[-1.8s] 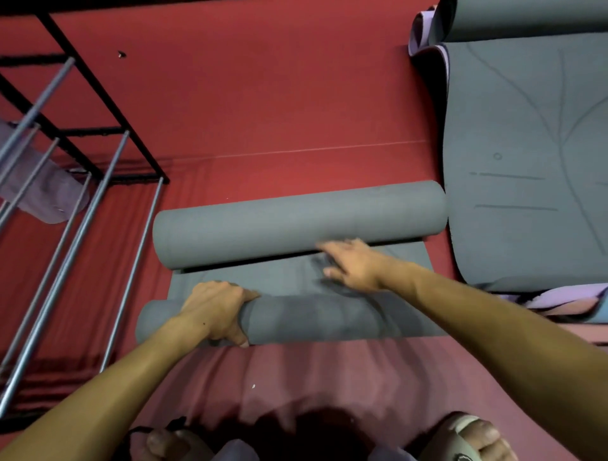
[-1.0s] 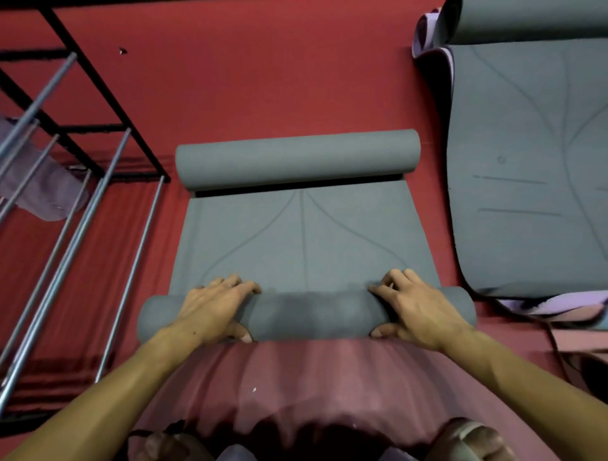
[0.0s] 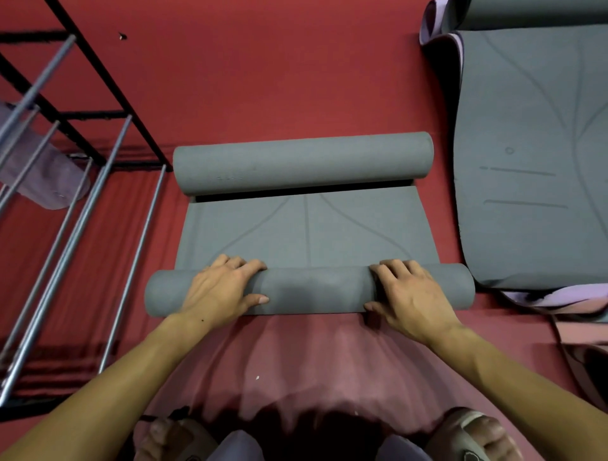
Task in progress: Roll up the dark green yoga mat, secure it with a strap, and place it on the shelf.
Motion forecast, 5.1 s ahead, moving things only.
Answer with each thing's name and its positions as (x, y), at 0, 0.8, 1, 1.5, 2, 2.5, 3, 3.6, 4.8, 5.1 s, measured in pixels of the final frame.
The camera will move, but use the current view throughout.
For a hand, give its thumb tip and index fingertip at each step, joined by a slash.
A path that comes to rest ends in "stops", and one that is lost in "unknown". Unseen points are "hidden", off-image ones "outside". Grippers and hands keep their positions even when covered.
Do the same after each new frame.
dark green yoga mat: (308, 238) (307, 234) (307, 231) (307, 230) (310, 266) (309, 256) (310, 252) (310, 246) (306, 284) (306, 253)
left hand: (273, 296)/(267, 262) (280, 300)/(269, 259) (277, 301)/(268, 251) (267, 297)/(269, 250) (265, 336)/(281, 280) (271, 300)/(276, 264) (270, 285)/(277, 253) (285, 292)/(278, 251) (265, 342)/(276, 296) (265, 323)/(282, 253)
right hand: (365, 307)/(375, 269) (366, 303)/(376, 258) (365, 301)/(373, 250) (372, 301)/(374, 250) (377, 342)/(381, 286) (372, 327)/(373, 270) (365, 310)/(369, 259) (357, 303)/(373, 261) (375, 348)/(381, 296) (367, 328)/(363, 260)

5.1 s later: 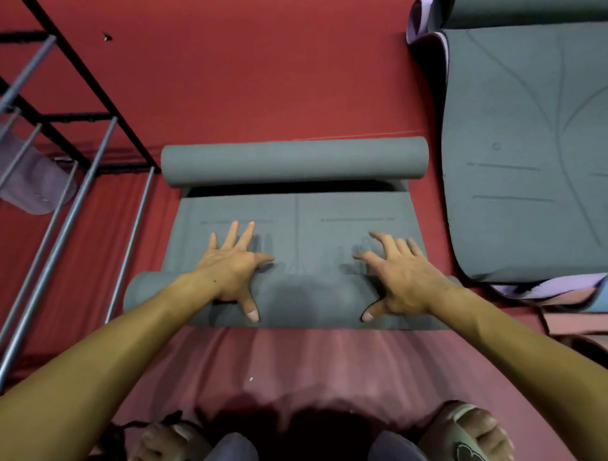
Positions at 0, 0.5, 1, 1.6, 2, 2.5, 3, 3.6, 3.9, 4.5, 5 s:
dark green yoga mat: (296, 252) (296, 254) (297, 254) (297, 248) (297, 273) (297, 273) (299, 267) (298, 261) (298, 255) (298, 249) (297, 243)
left hand: (257, 324)/(273, 253) (263, 283)/(265, 248) (268, 274)/(270, 243) (263, 305)/(259, 241) (264, 330)/(263, 284) (266, 330)/(263, 271) (272, 310)/(270, 256) (276, 291)/(268, 245) (275, 297)/(268, 241) (275, 287)/(264, 237) (274, 290)/(257, 231)
right hand: (359, 325)/(354, 258) (354, 319)/(356, 254) (352, 303)/(355, 250) (366, 297)/(361, 242) (363, 329)/(356, 270) (359, 330)/(358, 266) (361, 307)/(359, 253) (353, 308)/(356, 242) (353, 296)/(357, 241) (353, 292)/(356, 234) (357, 294)/(359, 223)

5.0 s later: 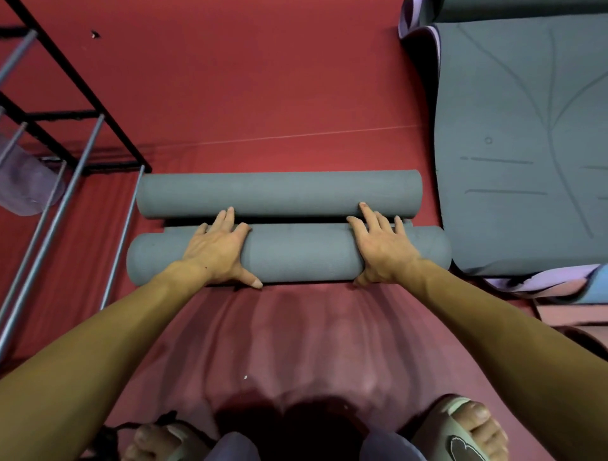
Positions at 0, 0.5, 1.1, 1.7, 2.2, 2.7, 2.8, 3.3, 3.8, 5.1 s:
dark green yoga mat: (290, 240) (291, 241) (291, 266) (288, 259) (289, 249) (290, 241) (291, 243) (290, 237) (291, 271) (287, 253)
left hand: (267, 288)/(249, 229) (261, 289)/(249, 243) (259, 319)/(260, 253) (275, 289)/(256, 247) (269, 290)/(256, 230) (267, 284)/(259, 229) (268, 284)/(258, 228) (266, 279)/(250, 226) (260, 312)/(264, 251) (276, 288)/(262, 227)
right hand: (351, 290)/(352, 218) (356, 283)/(353, 227) (355, 317)/(343, 241) (347, 310)/(348, 241) (344, 281)/(351, 230) (347, 290)/(347, 217) (349, 288)/(348, 217) (349, 279)/(347, 217) (356, 313)/(349, 247) (336, 279)/(336, 224)

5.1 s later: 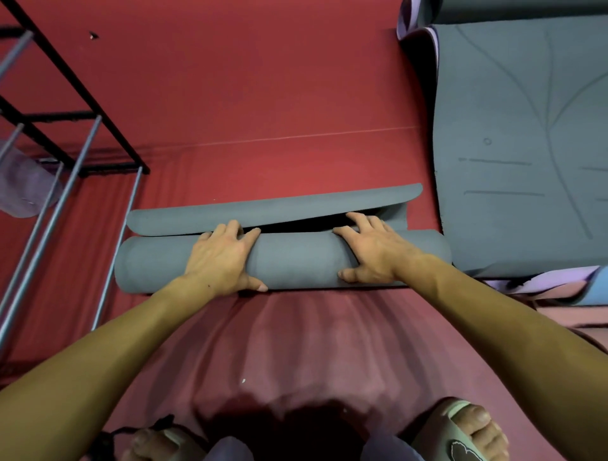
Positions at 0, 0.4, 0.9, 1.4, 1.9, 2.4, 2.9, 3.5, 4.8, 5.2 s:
dark green yoga mat: (285, 255) (286, 247) (287, 246) (289, 268) (287, 249) (286, 238) (254, 110) hidden (141, 123) (26, 212)
left hand: (274, 290)/(260, 228) (271, 269)/(247, 226) (243, 287)/(240, 224) (247, 288)/(247, 239) (240, 235)/(228, 228) (229, 246)/(221, 262) (256, 105)/(205, 89) unknown
right hand: (334, 281)/(334, 226) (338, 280)/(342, 222) (343, 284)/(345, 223) (350, 286)/(356, 239) (323, 246)/(316, 223) (303, 267)/(303, 209) (286, 151)/(322, 51) unknown

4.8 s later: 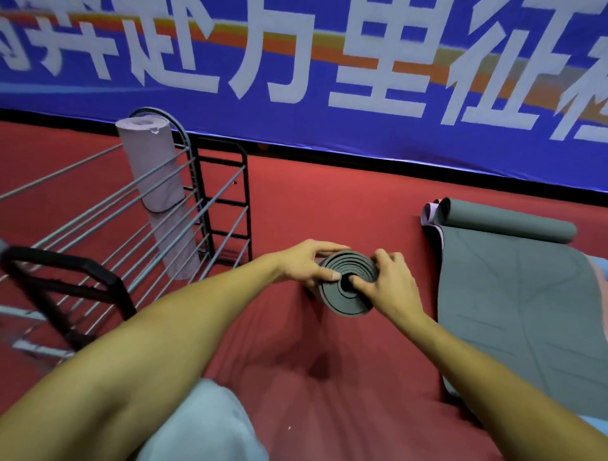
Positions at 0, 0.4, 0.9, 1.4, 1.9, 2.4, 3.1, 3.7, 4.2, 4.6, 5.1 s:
dark green yoga mat: (340, 283) (310, 295) (292, 314) (291, 315) (306, 313) (340, 310) (355, 289) (345, 274) (338, 281) (335, 274) (335, 274)
black elastic strap: hidden hidden (209, 442) (222, 428) (241, 352) (371, 276) (400, 255) (371, 238) (366, 218) (364, 222) (349, 260)
left hand: (340, 276)/(347, 251) (290, 294)/(285, 284) (216, 420)/(206, 423) (215, 427)/(213, 426) (235, 355)/(226, 354) (357, 275)/(360, 261) (388, 274)/(374, 263) (365, 268)/(360, 249) (351, 236)/(324, 233) (344, 237)/(315, 249) (328, 261)/(319, 269)
right hand: (349, 279)/(372, 268) (306, 300)/(328, 280) (266, 357)/(281, 325) (260, 369)/(273, 336) (300, 351)/(300, 320) (371, 316)/(381, 245) (393, 255)/(419, 244) (385, 231)/(389, 203) (407, 227)/(404, 229) (390, 231)/(395, 237) (381, 261)/(381, 253)

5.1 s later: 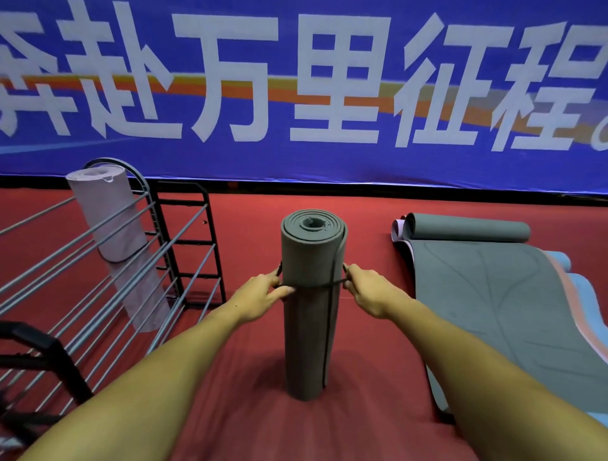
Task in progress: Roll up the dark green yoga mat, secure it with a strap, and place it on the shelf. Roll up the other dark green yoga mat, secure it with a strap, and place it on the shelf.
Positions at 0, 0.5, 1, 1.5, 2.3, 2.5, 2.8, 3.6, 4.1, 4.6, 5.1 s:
dark green yoga mat: (310, 306) (310, 306) (295, 284) (280, 222) outside outside outside (11, 234) (61, 250) (53, 254) (45, 224)
black elastic strap: (313, 284) (308, 298) (37, 255) (37, 255) (37, 255) (37, 255) (37, 255) (37, 255) (37, 255) (37, 255) hidden
left hand: (294, 289)/(285, 298) (290, 303)/(282, 299) (306, 306)/(277, 277) (290, 242)/(256, 213) outside outside outside (30, 217)/outside (63, 218)/(28, 208) (50, 207)/(25, 198) (268, 188)/(267, 186)
right hand: (346, 281)/(347, 273) (331, 299)/(336, 301) (311, 327)/(316, 299) (276, 287)/(313, 247) outside/(46, 61) outside outside outside/(40, 179) (51, 214)/(76, 191) (91, 214)/(112, 196) (293, 203)/(291, 188)

